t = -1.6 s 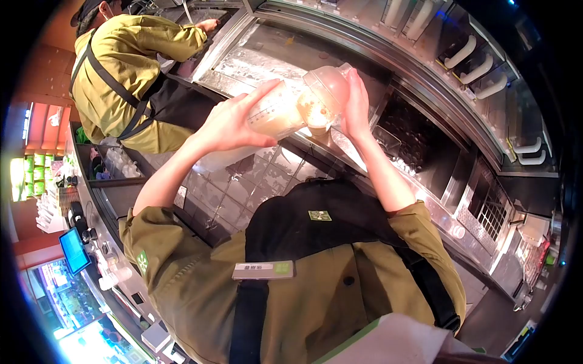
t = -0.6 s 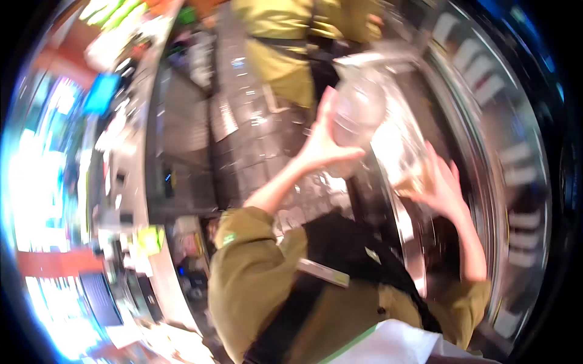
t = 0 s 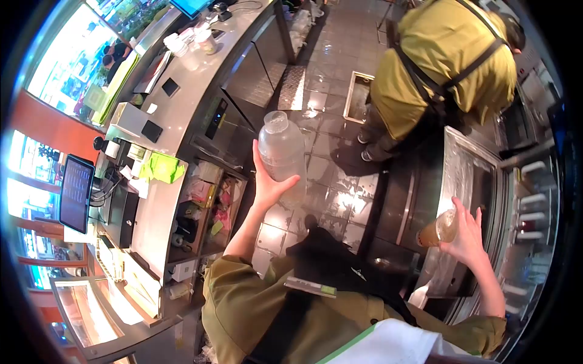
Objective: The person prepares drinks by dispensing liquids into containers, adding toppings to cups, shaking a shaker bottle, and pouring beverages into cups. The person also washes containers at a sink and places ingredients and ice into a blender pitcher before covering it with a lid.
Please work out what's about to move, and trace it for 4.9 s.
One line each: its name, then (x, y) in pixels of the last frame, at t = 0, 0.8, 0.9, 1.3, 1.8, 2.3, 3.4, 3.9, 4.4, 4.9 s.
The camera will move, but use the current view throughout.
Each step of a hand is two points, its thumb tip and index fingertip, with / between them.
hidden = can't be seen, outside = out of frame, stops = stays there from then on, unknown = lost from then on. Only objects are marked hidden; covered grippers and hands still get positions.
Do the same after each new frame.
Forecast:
clear plastic shaker bottle: (285, 170) (236, 68) (233, 61) (237, 38) (250, 24) outside (443, 7) (448, 15) (445, 16) (442, 3)
clear domed shaker lid: (279, 134) (232, 58) (229, 53) (237, 34) (249, 21) outside hidden hidden hidden (445, 24)
plastic cup of iced tea: (437, 230) (266, 9) (257, 7) (233, 10) stops
right hand: (445, 241)/(457, 192) (260, 1)/outside outside (227, 5)/outside outside outside (455, 25)/(461, 27) (458, 20)/(460, 23) (457, 21)/(460, 24) (445, 25)/(444, 24)

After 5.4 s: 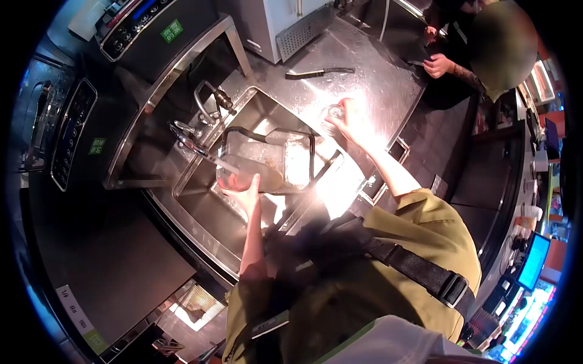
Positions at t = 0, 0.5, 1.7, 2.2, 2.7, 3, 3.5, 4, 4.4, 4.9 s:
clear plastic shaker bottle: (251, 175) (260, 180) (276, 207) (323, 168) (398, 184) (470, 213) (518, 187) (515, 163) (515, 157) (514, 149)
clear domed shaker lid: (335, 116) (338, 108) (341, 109) (369, 119) (447, 220) (479, 216) (534, 194) (535, 172) (535, 167) (536, 161)
left hand: (258, 177)/(222, 175) (232, 183)/(218, 191) (242, 206)/(269, 185) (336, 180)/(290, 139) (383, 166)/(380, 156) (467, 190)/(467, 193) (493, 166)/(490, 175) outside outside outside
right hand: (325, 118)/(340, 105) (214, 132)/(210, 115) (347, 111)/(343, 93) (383, 108)/(372, 86) (440, 228)/(457, 205) (476, 233)/(498, 207) (526, 191)/(535, 204) (531, 163)/(535, 179) (534, 144)/(540, 161) (533, 148)/(539, 164)

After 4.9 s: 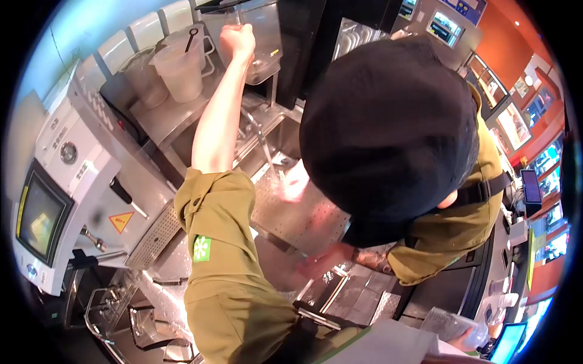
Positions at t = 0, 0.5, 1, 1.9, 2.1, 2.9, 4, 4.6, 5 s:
clear plastic shaker bottle: (445, 325) (453, 312) (454, 342) (504, 240) (505, 202) (464, 92) (413, 45) (426, 29) (426, 29)
clear domed shaker lid: (475, 335) (486, 317) (474, 338) (514, 238) (515, 204) (470, 87) (417, 37) hidden hidden
clear blender pitcher: (253, 41) (299, 237) outside (496, 213) (489, 169) (446, 71) (412, 44) (405, 43) (394, 40)
black square blender lid: (228, 5) (211, 96) outside (503, 195) (491, 155) (440, 61) (406, 39) (426, 32) (430, 29)
left hand: (248, 26)/(241, 30) (220, 135)/(211, 139) outside (485, 217)/(485, 211) (481, 176)/(479, 171) (445, 72)/(443, 69) (418, 46)/(415, 45) (409, 46)/(408, 44) (401, 43)/(400, 45)
right hand: (476, 322)/(483, 332) (473, 315)/(478, 320) (467, 338)/(478, 341) (511, 235)/(520, 241) (511, 201)/(520, 208) (465, 89)/(474, 91) (413, 43)/(420, 41) (426, 31)/(425, 31) (426, 22)/(423, 16)

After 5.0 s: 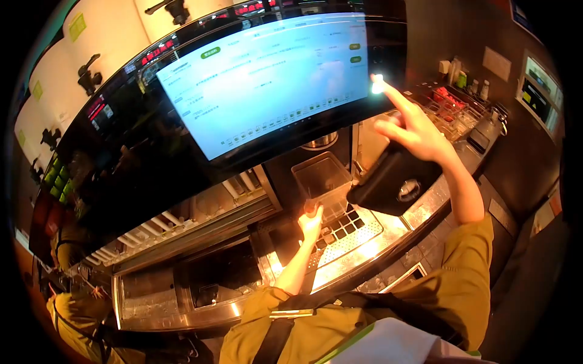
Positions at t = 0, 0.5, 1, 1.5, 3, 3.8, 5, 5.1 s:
clear plastic shaker bottle: (423, 154) (423, 154) (423, 154) (421, 188) (185, 360) (146, 341) (156, 316) (156, 316)
black square blender lid: (398, 180) (386, 159) (374, 244) (371, 235) stops
metal ice scoop: hidden hidden hidden hidden hidden (228, 297) (171, 296) (163, 299)
left hand: (322, 207)/(318, 210) (322, 206)/(319, 210) (324, 205)/(319, 205) (359, 229)/(350, 219) outside (194, 360)/outside (183, 336)/(164, 322) (182, 332)/(160, 319)
right hand: (379, 128)/(378, 81) (372, 109)/(375, 72) (396, 218)/(394, 222) (436, 161)/(456, 158) (216, 290)/(216, 287) (218, 301)/(220, 301) (175, 286)/(181, 285) (166, 291)/(172, 287)

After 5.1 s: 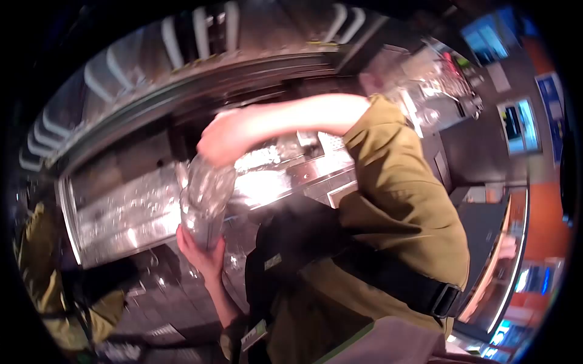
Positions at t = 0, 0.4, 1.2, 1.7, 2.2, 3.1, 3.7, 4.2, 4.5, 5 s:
clear plastic shaker bottle: (202, 223) (180, 239) (250, 196) (438, 189) (445, 162) (190, 273) (110, 173) (124, 168) (111, 167) (111, 167)
metal ice scoop: (210, 182) (233, 142) hidden hidden hidden hidden hidden hidden hidden (229, 135)
left hand: (220, 238)/(184, 228) (212, 242)/(169, 259) (281, 215)/(236, 194) (445, 216)/(446, 175) (461, 178)/(458, 143) (186, 281)/(167, 317) (109, 165)/(83, 181) (109, 159)/(80, 177) (88, 203)/(86, 187) (140, 258)/(127, 269)
right hand: (223, 161)/(231, 152) (264, 120)/(265, 118) (276, 169)/(268, 161) (427, 215)/(435, 193) (436, 189)/(442, 166) (278, 161)/(270, 156) (208, 166)/(216, 166) (247, 137)/(249, 138) (226, 123)/(227, 123) (222, 143)/(220, 144)

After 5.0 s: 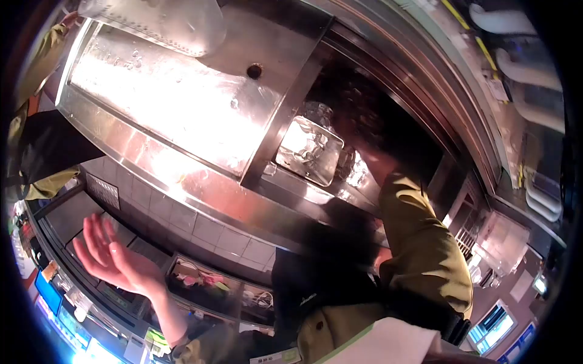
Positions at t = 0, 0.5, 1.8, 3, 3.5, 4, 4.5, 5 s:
clear blender pitcher: (500, 243) (500, 243) (507, 272) (116, 216) (101, 207) (72, 207) (62, 196) (99, 155)
metal ice scoop: (351, 114) (409, 142) (511, 303) hidden (373, 165) (388, 196) (115, 171) (355, 151)
left hand: (105, 246)/(76, 238) (294, 346)/(273, 318) (497, 299)/(511, 278) (80, 302)/(78, 268) (79, 306)/(69, 259) (86, 319)/(64, 250) (127, 326)/(60, 264) (131, 270)/(104, 253)
right hand: (336, 112)/(331, 109) (424, 174)/(418, 162) (511, 316)/(509, 310) (359, 136)/(359, 132) (379, 152)/(381, 150) (492, 205)/(463, 197) unknown

